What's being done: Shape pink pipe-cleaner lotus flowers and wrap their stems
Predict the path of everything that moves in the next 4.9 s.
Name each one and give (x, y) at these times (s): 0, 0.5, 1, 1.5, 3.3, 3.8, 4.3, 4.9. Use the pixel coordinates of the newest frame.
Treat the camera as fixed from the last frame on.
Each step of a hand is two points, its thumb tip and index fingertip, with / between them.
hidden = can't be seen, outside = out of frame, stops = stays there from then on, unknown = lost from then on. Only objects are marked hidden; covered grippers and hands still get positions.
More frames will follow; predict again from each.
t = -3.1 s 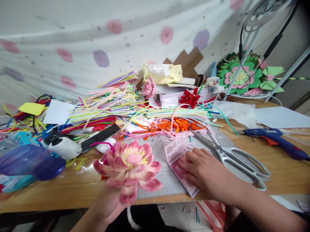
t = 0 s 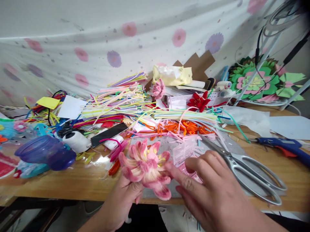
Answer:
large pink pipe-cleaner lotus with stem: (146, 168) (148, 167) (150, 166) (151, 164) hidden hidden hidden (137, 158)
left hand: (148, 179)/(145, 182) (146, 174)/(137, 188) (148, 174)/(140, 185) (149, 172)/(145, 181) unknown
right hand: (184, 184)/(170, 168) (194, 180)/(191, 172) (188, 183)/(178, 167) (182, 180)/(166, 166) (189, 229)/(176, 209) (204, 204)/(192, 207) (200, 176)/(194, 172) (164, 194)/(156, 159)

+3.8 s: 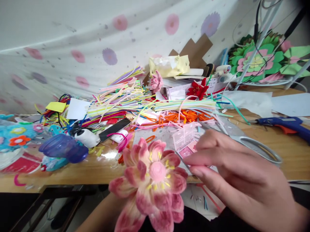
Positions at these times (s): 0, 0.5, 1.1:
right hand: (191, 168)/(181, 170) (198, 157)/(193, 154) (161, 165)/(153, 141)

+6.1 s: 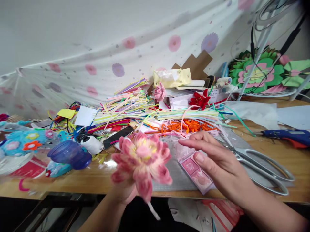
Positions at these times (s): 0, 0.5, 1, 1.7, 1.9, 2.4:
large pink pipe-cleaner lotus with stem: hidden (145, 116) (167, 108) (169, 108) (168, 107) (162, 97)
right hand: (193, 156)/(178, 146) (157, 140)/(153, 140) (170, 123)/(167, 128) (173, 122)/(171, 126) (173, 123)/(171, 126) (174, 139)/(169, 141)

